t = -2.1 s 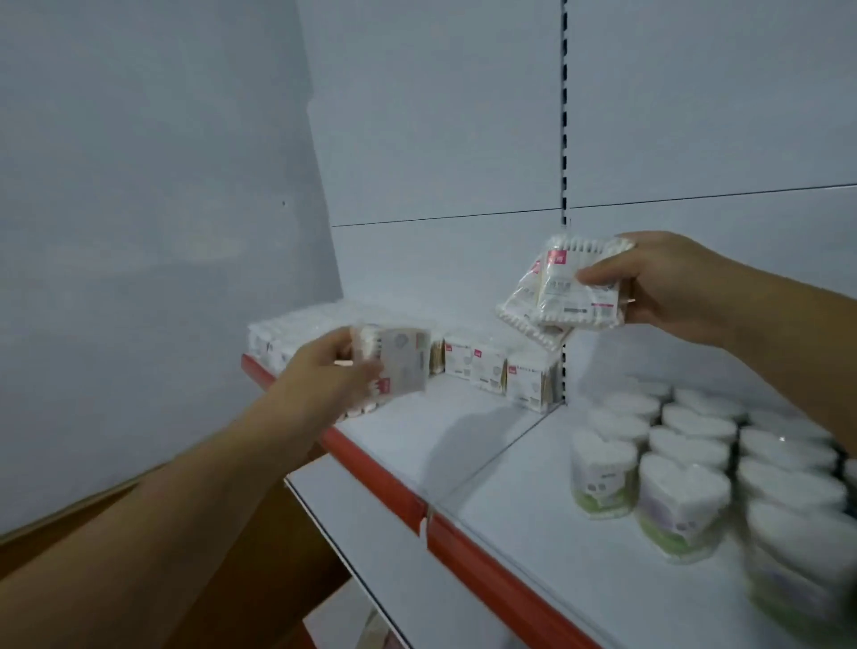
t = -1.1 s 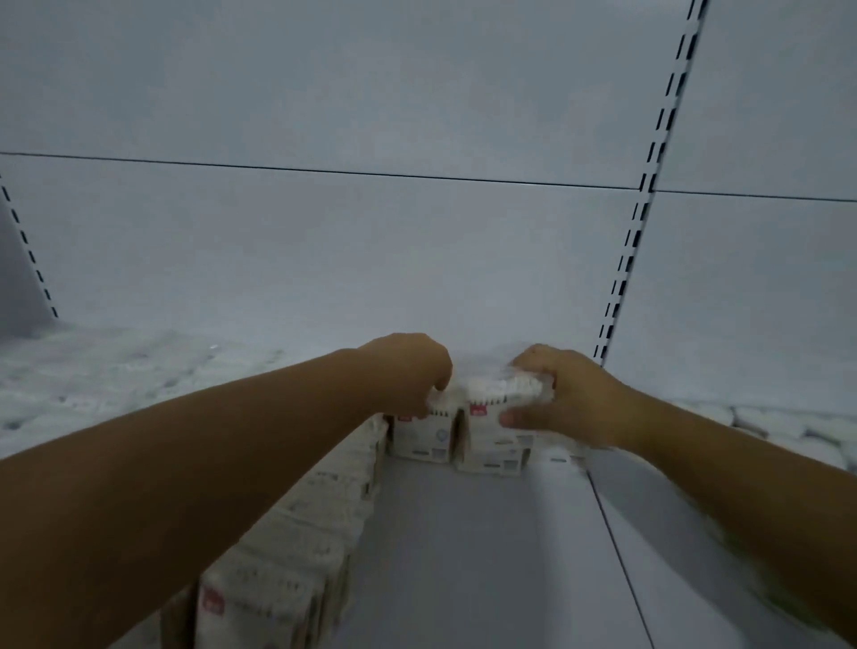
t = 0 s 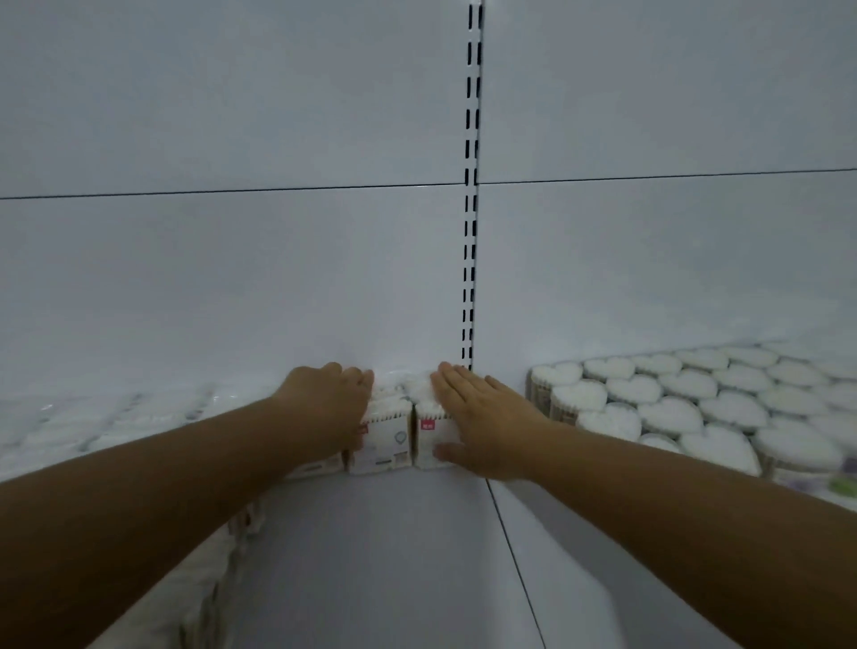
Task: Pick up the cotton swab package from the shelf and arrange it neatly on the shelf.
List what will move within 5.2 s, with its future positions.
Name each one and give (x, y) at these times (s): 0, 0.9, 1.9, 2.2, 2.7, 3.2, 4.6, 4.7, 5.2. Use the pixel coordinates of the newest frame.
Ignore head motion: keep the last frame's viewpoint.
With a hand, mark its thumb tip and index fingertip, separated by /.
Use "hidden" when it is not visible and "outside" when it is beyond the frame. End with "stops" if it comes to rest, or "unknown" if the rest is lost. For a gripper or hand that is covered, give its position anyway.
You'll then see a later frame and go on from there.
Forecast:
left hand: (365, 439)/(372, 367) outside outside outside outside outside outside outside outside
right hand: (431, 439)/(430, 363) outside outside outside outside outside outside outside outside

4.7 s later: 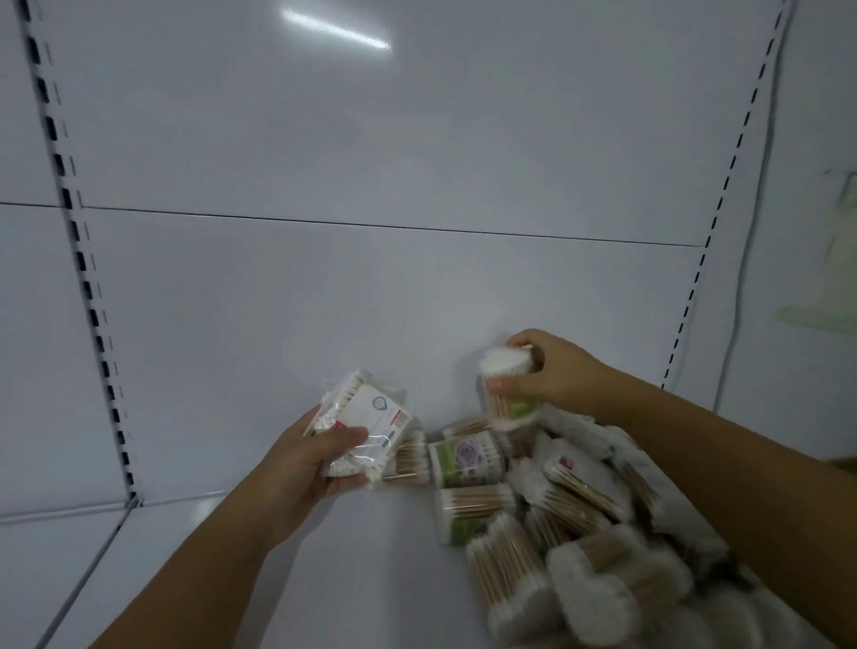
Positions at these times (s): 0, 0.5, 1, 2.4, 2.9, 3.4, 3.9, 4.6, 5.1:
white cotton swab packet: (337, 408) (193, 402) hidden hidden hidden outside outside hidden hidden
white cotton swab packet: (368, 427) (242, 416) outside hidden hidden outside outside hidden hidden
heart-shaped cotton swab tub: (509, 385) (372, 339) outside hidden hidden hidden hidden outside outside
left hand: (366, 440)/(371, 402) (218, 443)/(235, 404) unknown
right hand: (486, 385)/(496, 354) (336, 303)/(331, 321) unknown

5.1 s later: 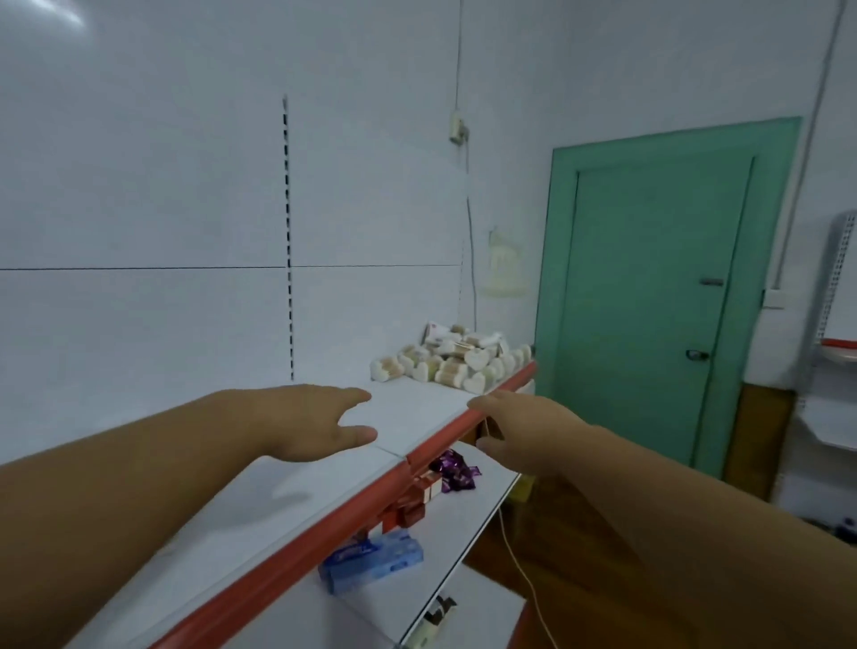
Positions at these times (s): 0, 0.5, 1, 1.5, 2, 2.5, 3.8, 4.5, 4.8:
heart-shaped cotton swab tub: (479, 381) (479, 381) (487, 374) (454, 361) (403, 401) (287, 529) hidden outside outside
heart-shaped cotton swab tub: (478, 359) (478, 359) (478, 359) (475, 336) (415, 388) (308, 511) hidden (208, 486) (208, 486)
left hand: (378, 428)/(371, 388) (458, 383)/(453, 371) (492, 376)/(478, 369) (445, 355)/(451, 361) (416, 411)/(389, 398) (313, 531)/(252, 518) unknown
right hand: (474, 434)/(462, 394) (510, 386)/(497, 371) (501, 358)/(484, 340) (486, 331)/(479, 318) (438, 371)/(428, 352) (339, 470)/(309, 455) unknown

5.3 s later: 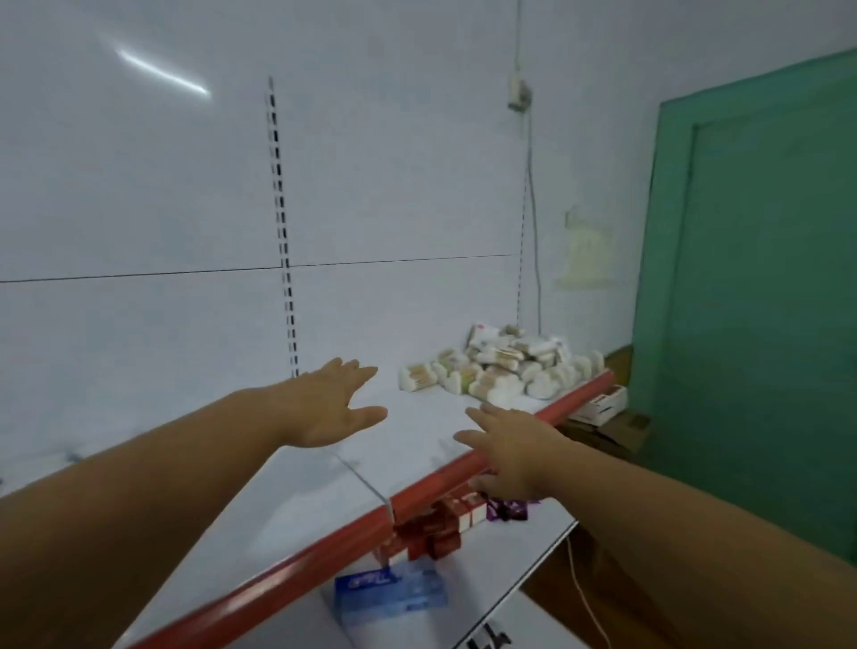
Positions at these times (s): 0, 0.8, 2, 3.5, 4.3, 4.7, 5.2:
heart-shaped cotton swab tub: (497, 388) (504, 387) (374, 429) outside outside outside outside
heart-shaped cotton swab tub: (542, 385) (544, 376) (483, 389) outside outside outside outside
left hand: (386, 405)/(377, 358) (475, 389)/(504, 359) (368, 401)/(385, 405) outside outside outside outside
right hand: (466, 473)/(449, 421) (567, 399)/(544, 373) (475, 392)/(458, 380) outside outside outside outside

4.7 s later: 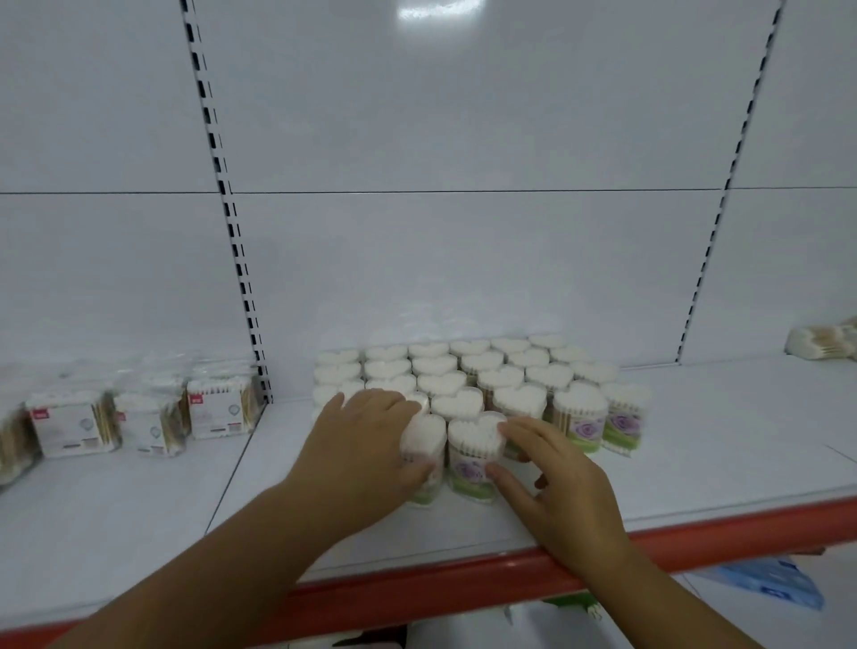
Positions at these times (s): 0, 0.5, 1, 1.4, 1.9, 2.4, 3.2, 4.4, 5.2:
left hand: (439, 452)/(430, 393) (451, 449)/(434, 397) (816, 371)/(770, 331) outside outside outside outside outside outside
right hand: (492, 465)/(495, 429) (502, 458)/(513, 425) outside outside outside outside outside outside outside

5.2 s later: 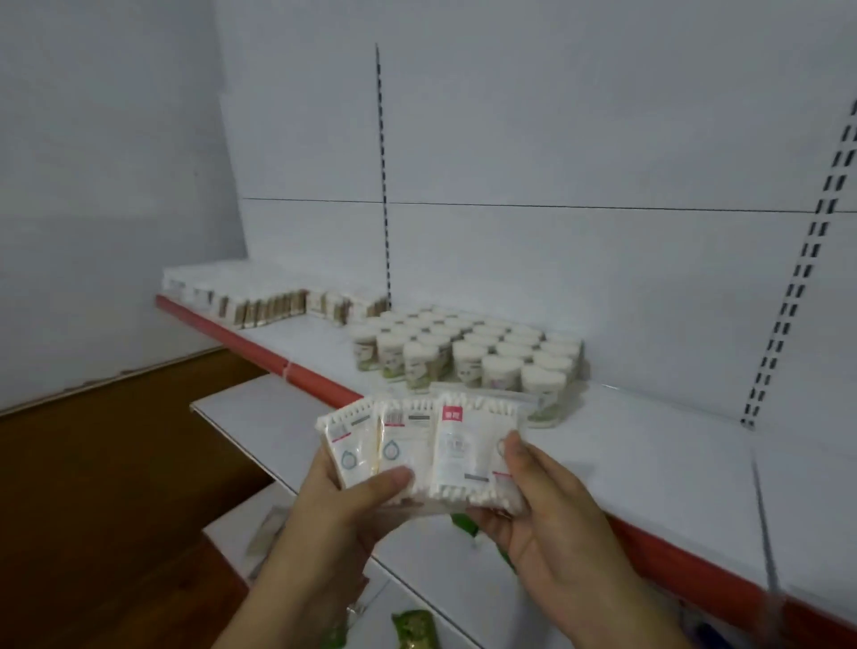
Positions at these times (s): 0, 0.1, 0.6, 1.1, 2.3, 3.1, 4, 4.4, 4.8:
white cotton swab packet: (351, 444) (288, 433) (189, 342) (206, 294) (263, 255) (307, 305) (309, 297) hidden hidden
white cotton swab packet: (406, 448) (341, 438) (225, 354) (225, 299) (282, 270) (294, 291) (317, 302) (314, 305) (300, 294)
white cotton swab packet: (475, 448) (406, 439) (275, 368) (298, 291) (270, 265) hidden (346, 315) stops
left hand: (416, 488)/(399, 414) (349, 481)/(340, 408) (211, 387)/(229, 344) (208, 315)/(238, 294) (257, 266)/(267, 244) (311, 294)/(320, 289) (331, 313)/(352, 286) (331, 316)/(356, 287) (370, 256)/(397, 234)
right hand: (501, 437)/(466, 438) (437, 415)/(400, 424) (275, 370)/(270, 359) (304, 289)/(311, 281) (291, 276)/(312, 274) (312, 302)/(316, 300) (334, 342)/(361, 311) (331, 316)/(349, 279) (400, 301)/(428, 268)

